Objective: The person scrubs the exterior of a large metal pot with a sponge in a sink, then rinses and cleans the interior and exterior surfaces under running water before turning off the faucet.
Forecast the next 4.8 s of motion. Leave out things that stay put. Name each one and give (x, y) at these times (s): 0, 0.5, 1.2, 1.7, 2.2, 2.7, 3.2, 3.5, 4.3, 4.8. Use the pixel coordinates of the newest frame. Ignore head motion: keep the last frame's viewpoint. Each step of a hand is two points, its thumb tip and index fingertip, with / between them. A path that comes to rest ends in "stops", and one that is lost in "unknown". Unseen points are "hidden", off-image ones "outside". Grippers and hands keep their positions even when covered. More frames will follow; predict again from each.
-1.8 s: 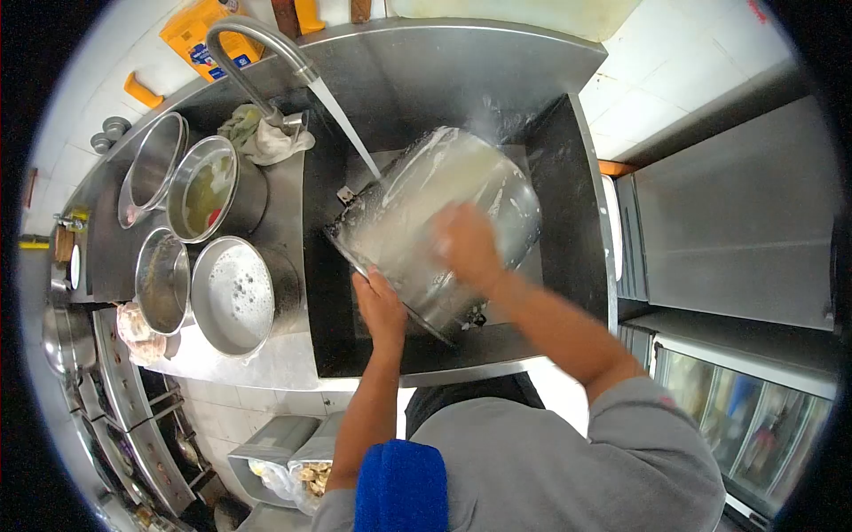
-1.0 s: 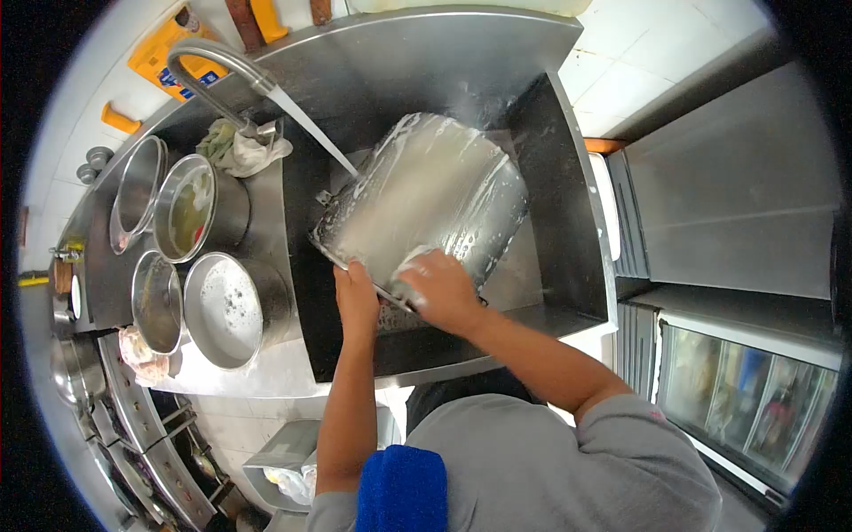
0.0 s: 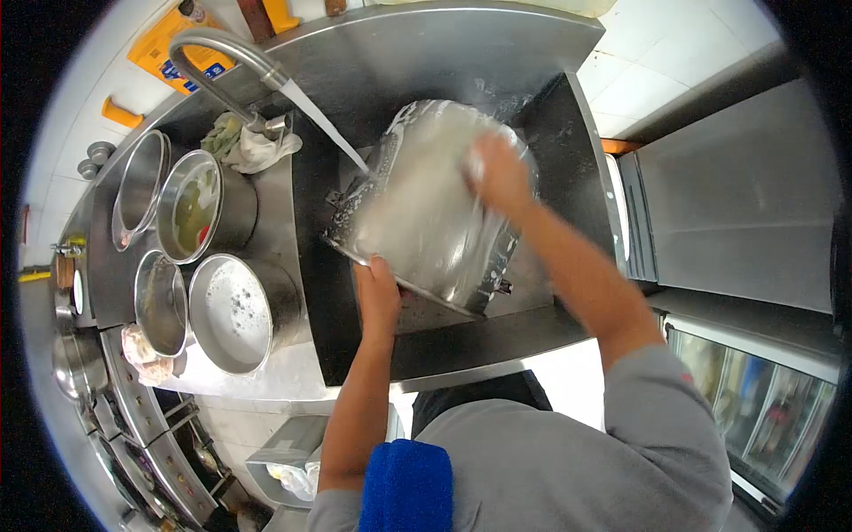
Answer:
large steel stockpot: (431, 206) (430, 201) (442, 205) (444, 202) (443, 223) (449, 242) (442, 201) (441, 202) (441, 216) (429, 254)
gray-green scouring sponge: (478, 165) (470, 113) (424, 228) (439, 234) (430, 208) (402, 246) (388, 212) (432, 153) (400, 208) (360, 248)
left hand: (373, 256)/(374, 246) (400, 258)/(393, 245) (431, 268)/(417, 253) (419, 265)/(410, 251) (489, 296)/(460, 281) (417, 290)/(407, 275) (401, 257)/(394, 263) (400, 261)/(398, 262) (405, 269)/(404, 281) (330, 250)/(330, 255)
right hand: (465, 167)/(467, 147) (462, 118)/(462, 103) (436, 221)/(425, 206) (440, 244)/(431, 228) (439, 212)/(424, 198) (411, 257)/(397, 243) (413, 211)/(407, 196) (431, 158)/(427, 141) (401, 221)/(395, 205) (367, 253)/(359, 243)

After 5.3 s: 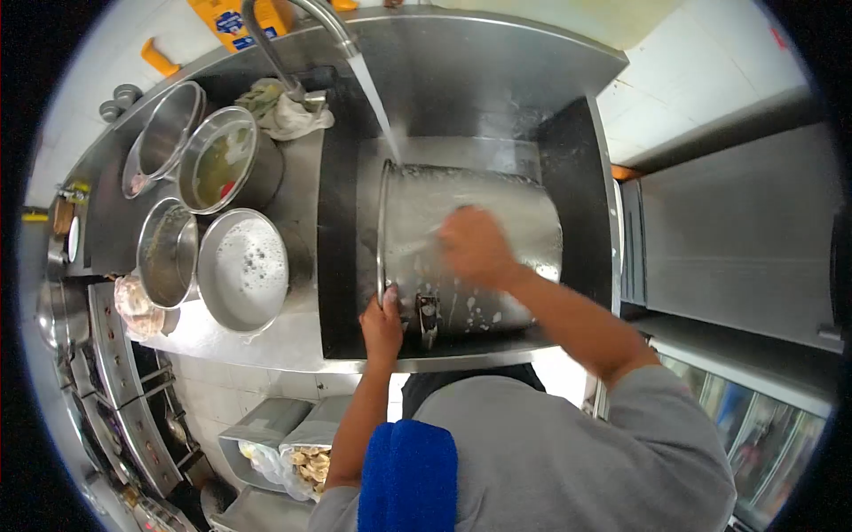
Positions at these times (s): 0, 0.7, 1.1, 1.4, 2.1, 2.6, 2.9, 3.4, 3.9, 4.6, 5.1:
large steel stockpot: (469, 250) (467, 255) (468, 247) (460, 247) (454, 225) (459, 223) (453, 226) (420, 238) (410, 244) (416, 236) (443, 221)
gray-green scouring sponge: (450, 226) (555, 226) (534, 250) (483, 203) (482, 143) (513, 143) (461, 172) (393, 201) (392, 206) (488, 181) (433, 169)
left hand: (392, 290)/(393, 299) (389, 284)/(387, 294) (396, 282)/(392, 282) (384, 210)/(385, 219) (370, 186)/(369, 191) (408, 247)/(394, 237) (412, 280)/(407, 277) (415, 280)/(414, 280) (422, 287)/(419, 291) (417, 282)/(412, 286) (416, 281)/(410, 281)
right hand: (440, 247)/(445, 235) (547, 222)/(555, 218) (526, 250)/(532, 242) (496, 219)/(498, 211) (479, 151)/(480, 137) (511, 147)/(511, 132) (463, 178)/(461, 158) (385, 213)/(390, 211) (387, 208)/(396, 210) (476, 190)/(479, 179) (431, 180)/(418, 170)

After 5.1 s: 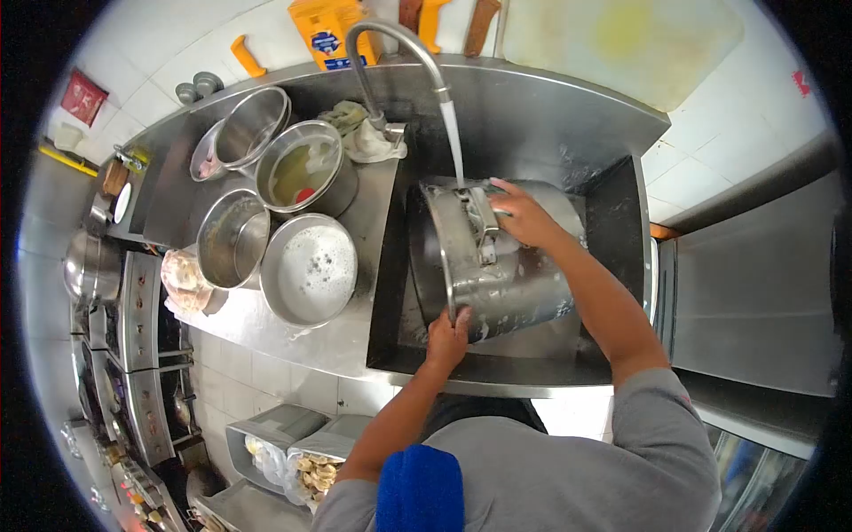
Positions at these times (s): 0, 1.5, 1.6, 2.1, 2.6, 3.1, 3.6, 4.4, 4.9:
large steel stockpot: (498, 258) (519, 236) (519, 235) (512, 242) (508, 233) (506, 233) (512, 231) (491, 213) (495, 231)
gray-green scouring sponge: (495, 210) (508, 266) (555, 226) (552, 209) (565, 179) (557, 169) (556, 182) (557, 208) (558, 238)
left hand: (467, 308)/(460, 308) (449, 217)/(451, 218) (482, 265)/(467, 253) (485, 304)/(481, 305) (466, 266)/(461, 263) (470, 273)/(470, 277) (458, 250)/(461, 259) (418, 238)/(412, 238) (434, 228)/(426, 244)
right hand: (493, 220)/(483, 209) (505, 262)/(503, 254) (536, 234)/(535, 224) (538, 215)/(537, 206) (558, 183)/(559, 175) (548, 173)/(550, 162) (549, 193)/(550, 179) (549, 214)/(548, 197) (549, 244)/(550, 221)

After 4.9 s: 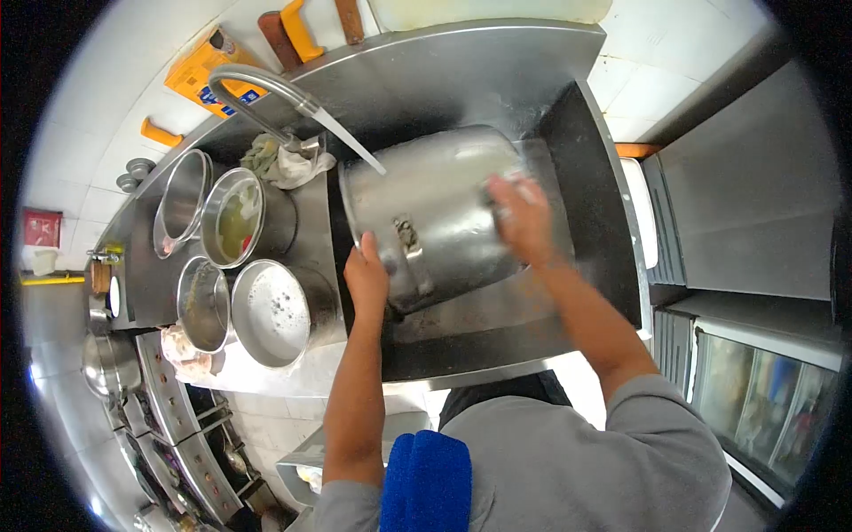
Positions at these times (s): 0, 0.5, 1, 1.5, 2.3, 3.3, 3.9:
large steel stockpot: (434, 215) (444, 194) (439, 199) (427, 191) stops
gray-green scouring sponge: (506, 199) (517, 186) (458, 194) (521, 173) (487, 119) (580, 246) (584, 230)
left hand: (368, 235)/(372, 250) (352, 133)/(344, 129) (373, 221)/(382, 240) (348, 176)/(352, 200) (342, 167)/(342, 190) (479, 246)/(471, 212) (459, 225)/(443, 182)
right hand: (499, 209)/(491, 185) (505, 203)/(508, 171) (459, 205)/(454, 184) (514, 188)/(511, 168) (486, 131)/(479, 114) (591, 233)/(581, 225) (600, 225)/(578, 213)

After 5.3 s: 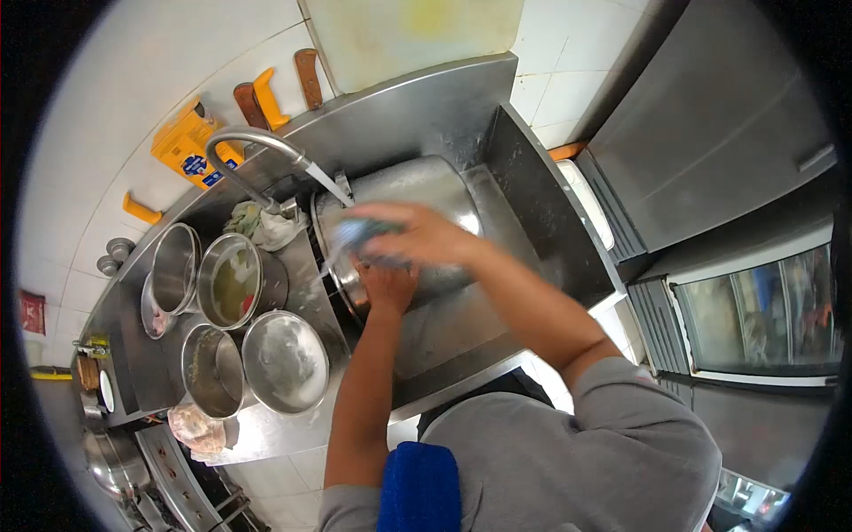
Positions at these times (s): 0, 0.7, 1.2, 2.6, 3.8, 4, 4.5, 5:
large steel stockpot: (397, 233) (402, 223) (404, 221) (436, 234) (418, 272) (414, 267) (420, 271) (425, 270)
gray-green scouring sponge: (362, 235) (439, 153) (450, 169) (492, 231) (443, 174) (498, 230) (446, 266) (427, 267)
left hand: (416, 261)/(397, 234) (430, 222)/(402, 193) (426, 210)/(399, 184) (465, 234)/(473, 234) (332, 252)/(330, 267) (328, 245)/(328, 259) (328, 248)/(323, 258) (392, 331)/(392, 334)
right hand: (370, 252)/(350, 221) (433, 174)/(430, 165) (442, 185)/(442, 173) (527, 205)/(498, 201) (447, 185)/(443, 174) (488, 242)/(483, 227) (452, 284)/(437, 266) (428, 281)/(416, 269)

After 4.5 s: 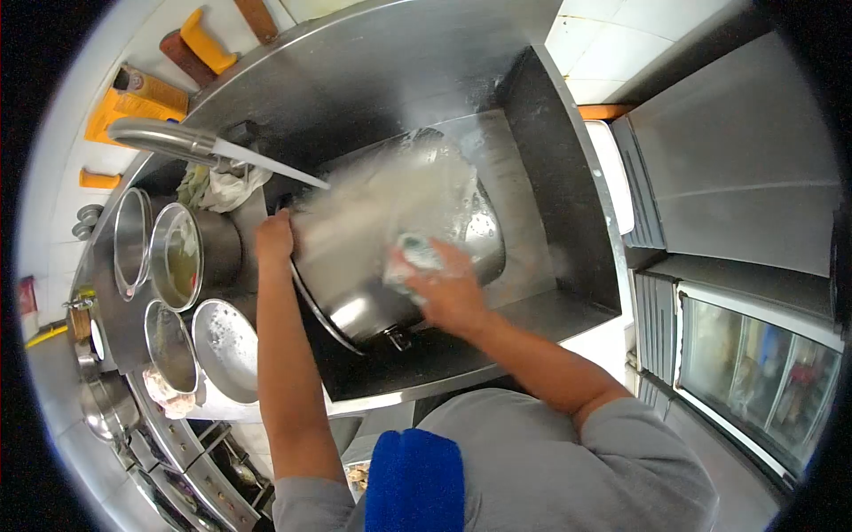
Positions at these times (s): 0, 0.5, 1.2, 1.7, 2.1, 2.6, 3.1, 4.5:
large steel stockpot: (395, 239) (393, 253) (383, 255) (381, 256) (379, 254) (379, 273) (389, 254) (385, 197)
gray-green scouring sponge: (414, 261) (387, 263) (334, 197) (335, 311) (259, 223) (362, 165) (343, 178) (421, 111)
left hand: (285, 211)/(282, 219) (343, 326)/(348, 322) (350, 319)/(352, 320) (365, 324)/(356, 320) (370, 342)/(356, 334) (347, 313)/(341, 306) (383, 351)/(373, 351) (285, 173)/(290, 183)
right hand: (418, 284)/(401, 262) (386, 281)/(373, 264) (327, 214)/(324, 196) (345, 322)/(320, 313) (259, 233)/(257, 217) (362, 181)/(362, 162) (342, 190)/(333, 171) (411, 126)/(413, 112)

